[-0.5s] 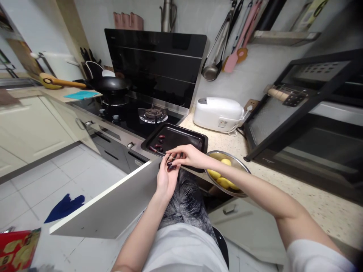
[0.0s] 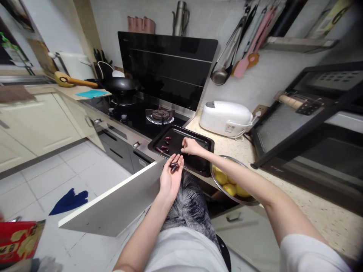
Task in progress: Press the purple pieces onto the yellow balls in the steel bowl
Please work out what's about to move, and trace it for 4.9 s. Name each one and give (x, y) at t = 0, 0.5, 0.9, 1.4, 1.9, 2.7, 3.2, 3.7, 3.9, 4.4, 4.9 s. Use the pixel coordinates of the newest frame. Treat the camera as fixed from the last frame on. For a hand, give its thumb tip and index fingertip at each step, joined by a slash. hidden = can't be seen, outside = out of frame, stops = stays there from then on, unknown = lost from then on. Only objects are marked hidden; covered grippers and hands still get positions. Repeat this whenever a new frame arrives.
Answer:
handful of dark purple pieces: (174, 166) (170, 167) (172, 170) (193, 183) (212, 204) (216, 206) (219, 204) (222, 211) (221, 210) (221, 210) (218, 203)
dark purple oval piece: hidden hidden (164, 145) (193, 166) (239, 179) (238, 173) (246, 176) stops
dark purple oval piece: hidden hidden hidden hidden hidden hidden hidden (250, 202) (254, 186) (245, 181) (257, 187)
left hand: (170, 160)/(174, 156) (166, 158)/(169, 156) (173, 160)/(172, 158) (192, 170)/(196, 167) (220, 191)/(221, 186) (226, 196)/(225, 190) (234, 206)/(228, 196) (240, 214)/(232, 197) (239, 212)/(233, 201) (240, 214)/(234, 205) (233, 204)/(228, 198)
right hand: (181, 151)/(181, 148) (167, 148)/(167, 147) (164, 151)/(163, 149) (194, 168)/(191, 164) (238, 183)/(237, 177) (245, 176)/(237, 169) (236, 214)/(232, 203) (246, 205)/(244, 197) (250, 188)/(248, 183) (243, 181)/(242, 179) (242, 210)/(236, 203)

